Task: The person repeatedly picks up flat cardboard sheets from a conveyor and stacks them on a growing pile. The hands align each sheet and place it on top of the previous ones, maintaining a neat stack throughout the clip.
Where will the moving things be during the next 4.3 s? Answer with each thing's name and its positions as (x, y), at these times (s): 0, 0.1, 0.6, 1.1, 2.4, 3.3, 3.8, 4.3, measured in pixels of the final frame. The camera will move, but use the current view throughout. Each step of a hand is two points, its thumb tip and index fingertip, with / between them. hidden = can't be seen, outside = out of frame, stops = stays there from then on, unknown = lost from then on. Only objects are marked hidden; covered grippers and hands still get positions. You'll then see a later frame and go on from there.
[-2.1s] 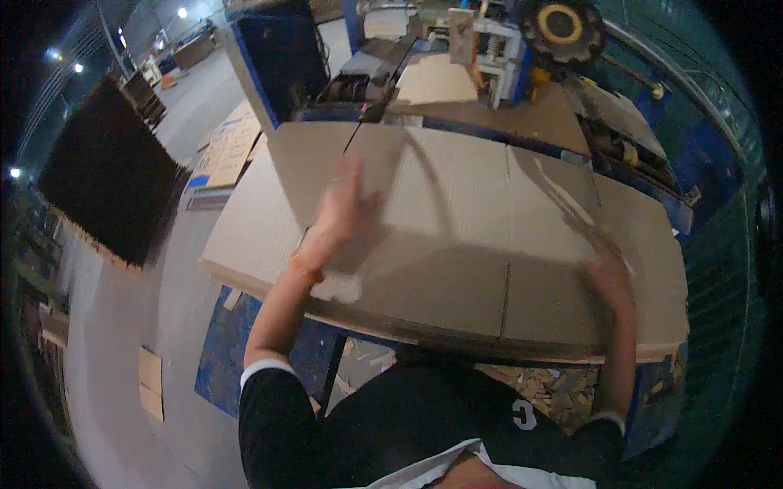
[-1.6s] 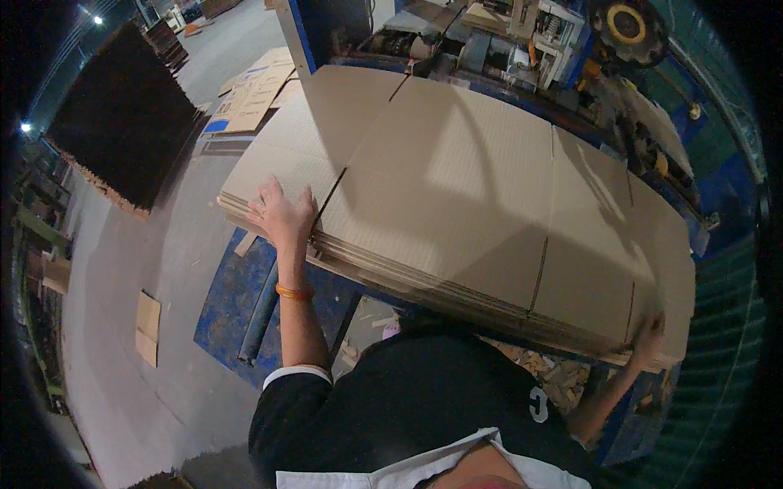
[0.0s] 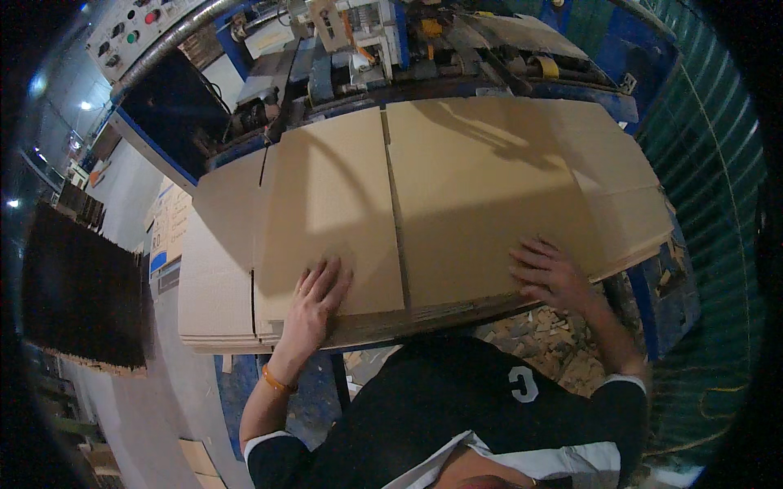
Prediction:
slotted brown cardboard sheet: (428, 210) (424, 199) (423, 205) (420, 202) (410, 131) hidden hidden hidden
slotted brown cardboard sheet: hidden hidden hidden hidden (423, 232) (348, 214) (382, 223) (397, 201)
left hand: (337, 302)/(351, 270) (327, 301)/(342, 266) (254, 196)/(259, 204) (262, 197)/(259, 208) (330, 197)/(344, 171) (246, 290)/(213, 302) (246, 289)/(213, 295) (194, 306)/(173, 310)
right hand: (529, 289)/(515, 270) (532, 258)/(522, 239) (555, 150)/(556, 151) (558, 153)/(560, 158) (525, 176)/(525, 150) (522, 170)/(519, 148) (622, 234)/(631, 218) (650, 221)/(657, 213)

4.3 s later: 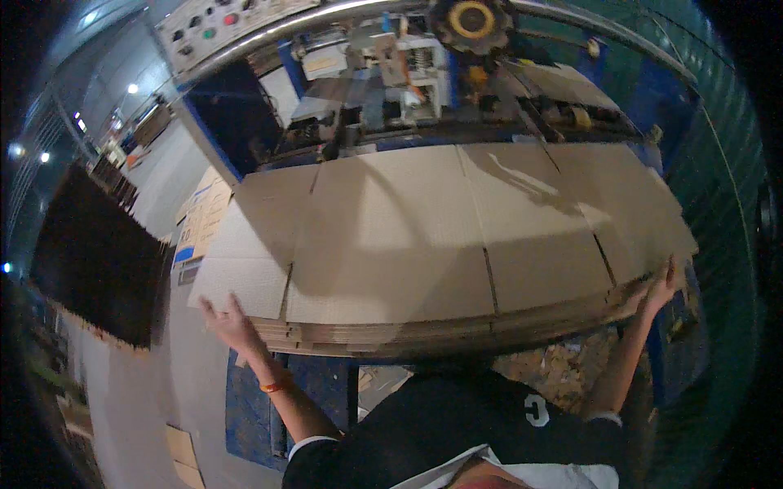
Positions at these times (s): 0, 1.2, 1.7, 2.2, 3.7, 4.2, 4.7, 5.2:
slotted brown cardboard sheet: (434, 230) (461, 235) (471, 244) (491, 227) (469, 224) (459, 167) (458, 117) hidden
slotted brown cardboard sheet: hidden hidden hidden hidden hidden (470, 240) (470, 240) (496, 231)
left hand: (226, 295)/(204, 295) (355, 310)/(373, 285) (373, 361)/(389, 335) (424, 247)/(422, 242) (360, 298)/(376, 272) (371, 210)/(382, 180) (319, 224)/(295, 200) (220, 291)/(200, 289)
right hand: (664, 266)/(671, 259) (541, 322)/(537, 295) (544, 218)/(547, 208) (567, 191)/(563, 201) (575, 308)/(576, 269) (560, 220)/(561, 201) (567, 226)/(577, 206) (632, 258)/(647, 252)

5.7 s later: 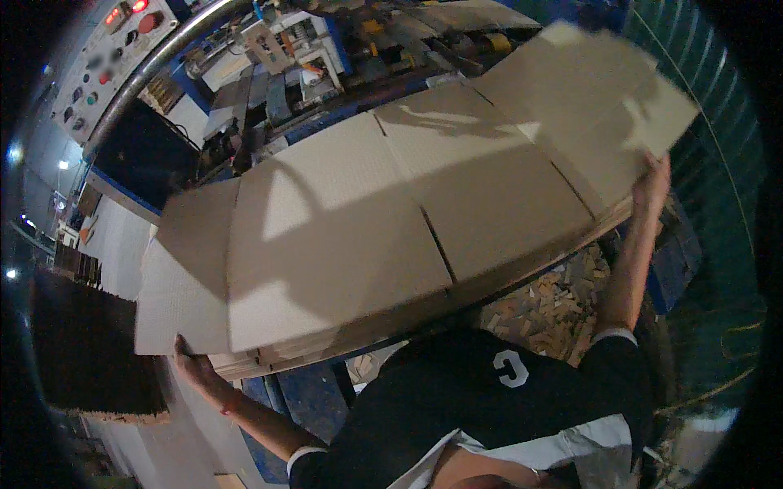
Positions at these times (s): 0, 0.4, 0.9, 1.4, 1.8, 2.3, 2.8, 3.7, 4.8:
slotted brown cardboard sheet: (373, 214) (392, 223) (382, 200) (390, 199) (393, 198) (384, 190) (353, 129) hidden hidden
slotted brown cardboard sheet: hidden hidden hidden hidden hidden hidden (404, 231) (404, 205) (393, 220)
left hand: (173, 341)/(174, 334) (305, 338)/(304, 313) (310, 317)/(311, 284) (244, 222)/(248, 231) (254, 221)/(246, 224) (333, 304)/(313, 263) (284, 194)/(272, 168) (186, 342)/(179, 353) (318, 327)/(328, 297)
right hand: (645, 152)/(651, 139) (514, 288)/(502, 278) (513, 213)/(506, 193) (520, 122)/(524, 124) (515, 120)/(525, 120) (531, 240)/(521, 193) (470, 144)/(462, 118) (581, 179)/(600, 166) (525, 284)/(507, 262)

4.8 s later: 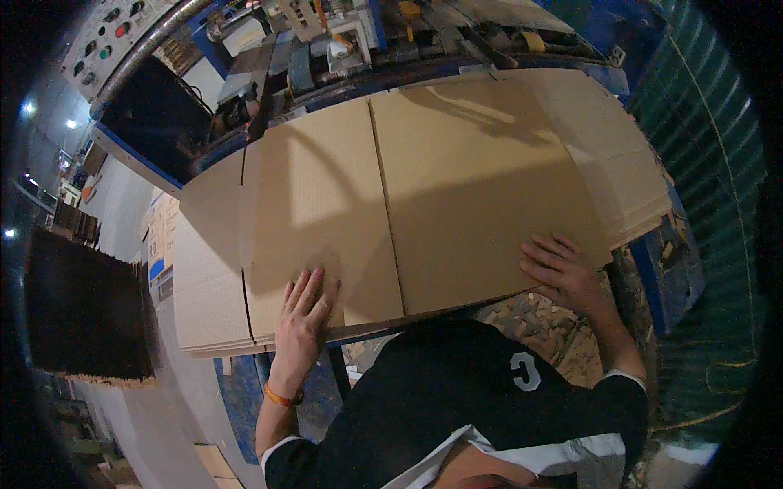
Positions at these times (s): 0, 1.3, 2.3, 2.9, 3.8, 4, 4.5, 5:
slotted brown cardboard sheet: (416, 205) (304, 56) hidden hidden hidden hidden hidden hidden
slotted brown cardboard sheet: hidden (343, 224) (376, 244) (406, 190) (333, 64) (333, 64) hidden hidden
slotted brown cardboard sheet: hidden hidden hidden hidden (375, 217) (365, 216) (351, 210) (381, 205)
left hand: (323, 310)/(337, 279) (220, 307)/(194, 322) (237, 328)/(220, 307) (320, 290)/(330, 258) (283, 204)/(241, 187) (220, 298)/(190, 319) (199, 294)/(178, 311) (174, 304)/(177, 295)
right hand: (538, 287)/(525, 264) (613, 198)/(625, 187) (609, 256)/(615, 246) (531, 261)/(520, 228) (550, 165)/(548, 135) (624, 202)/(629, 187) (631, 178)/(638, 167) (674, 171)/(673, 158)

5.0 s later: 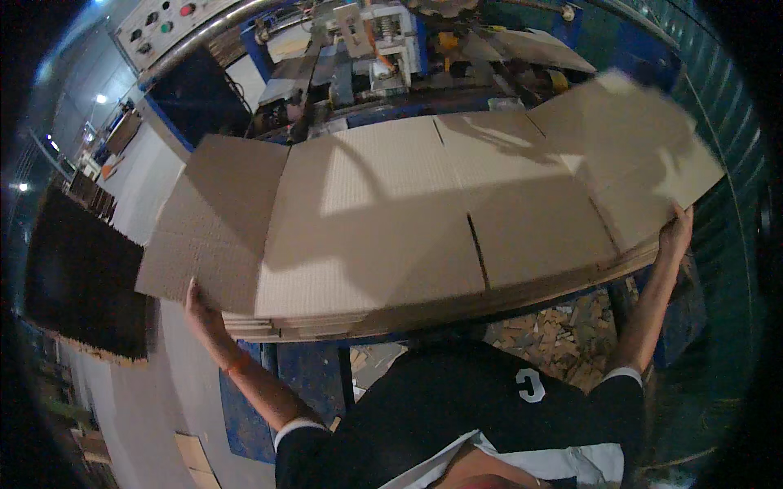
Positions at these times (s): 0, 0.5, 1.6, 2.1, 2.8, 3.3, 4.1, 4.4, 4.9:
slotted brown cardboard sheet: (416, 210) (446, 222) (407, 86) hidden hidden hidden hidden hidden hidden
slotted brown cardboard sheet: hidden hidden (420, 214) (397, 217) (417, 230) (438, 218) (423, 129) (412, 89) hidden
slotted brown cardboard sheet: hidden hidden hidden hidden hidden hidden (433, 210) (433, 210) (405, 212)
left hand: (192, 283)/(196, 275) (347, 312)/(365, 280) (329, 187)/(302, 158) (253, 287)/(220, 302) (218, 306)/(216, 299) (343, 304)/(356, 277) (340, 168)/(350, 139) (331, 175)/(309, 141) (230, 291)/(201, 302)
right hand: (677, 203)/(677, 192) (540, 309)/(527, 295) (525, 180)/(522, 156) (627, 230)/(640, 224) (666, 247)/(677, 233) (526, 302)/(515, 284) (500, 167)/(503, 139) (514, 171)/(518, 146) (629, 236)/(645, 225)

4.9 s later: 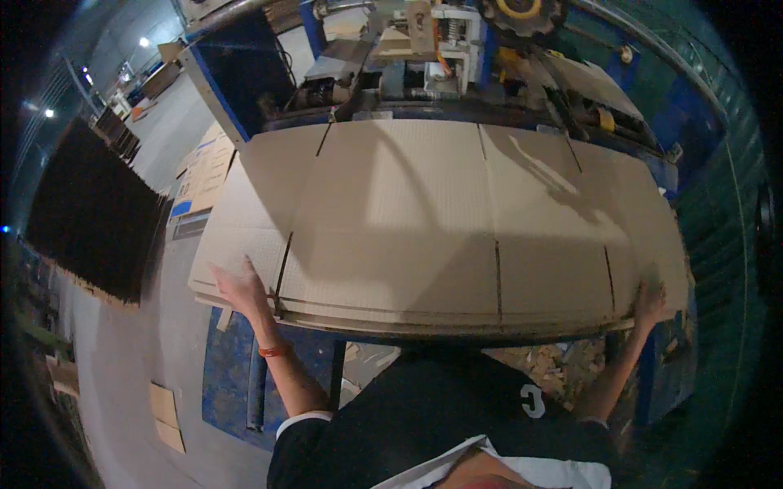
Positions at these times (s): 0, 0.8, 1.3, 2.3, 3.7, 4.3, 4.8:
slotted brown cardboard sheet: (440, 220) (476, 235) (471, 231) (460, 222) (489, 124) hidden hidden
slotted brown cardboard sheet: hidden hidden hidden hidden (464, 235) (475, 220) (477, 245)
left hand: (241, 260)/(208, 265) (211, 245)/(206, 233) (364, 304)/(387, 282) (324, 182)/(317, 178) (356, 170)/(349, 132) (206, 255)/(186, 260) (214, 266)/(214, 256)
right hand: (641, 289)/(658, 282) (679, 297)/(694, 288) (536, 337)/(530, 312) (597, 206)/(597, 200) (579, 218)/(592, 196) (659, 281)/(671, 281) (689, 302)/(700, 293)

